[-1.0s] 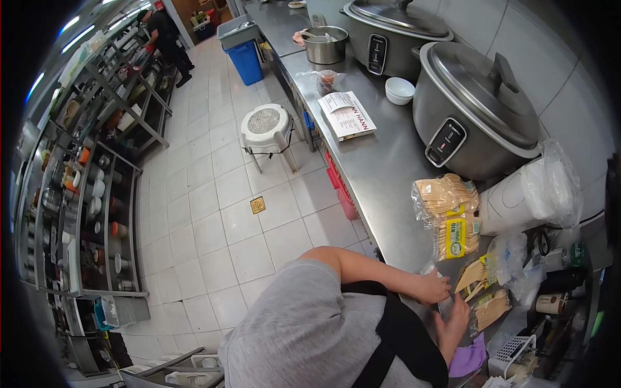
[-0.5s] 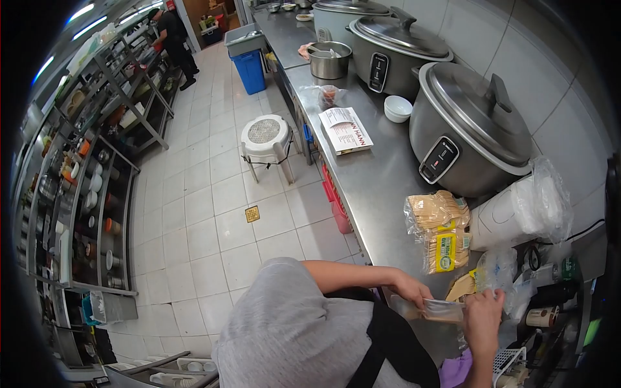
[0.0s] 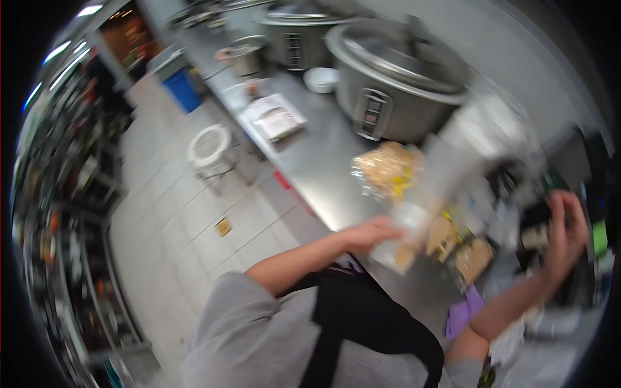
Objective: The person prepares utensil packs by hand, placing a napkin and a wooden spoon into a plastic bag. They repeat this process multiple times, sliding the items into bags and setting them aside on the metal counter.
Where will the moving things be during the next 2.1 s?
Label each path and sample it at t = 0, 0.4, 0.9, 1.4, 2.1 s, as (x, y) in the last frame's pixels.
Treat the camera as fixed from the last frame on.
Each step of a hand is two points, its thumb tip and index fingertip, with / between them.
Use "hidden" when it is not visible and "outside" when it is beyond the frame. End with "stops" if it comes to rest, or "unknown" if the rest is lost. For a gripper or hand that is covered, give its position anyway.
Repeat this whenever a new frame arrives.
clear plastic bag with napkin and wooden utensil: (411, 223) (421, 200) (453, 217) (408, 264) (403, 256)
left hand: (403, 232)/(407, 237) (414, 225)/(422, 221) (441, 244)/(446, 230) (384, 278)/(396, 277) (394, 249)/(390, 264)
right hand: (549, 198)/(548, 197) (442, 193)/(441, 187) (471, 227)/(472, 228) (406, 295)/(408, 287) (414, 273)/(410, 275)

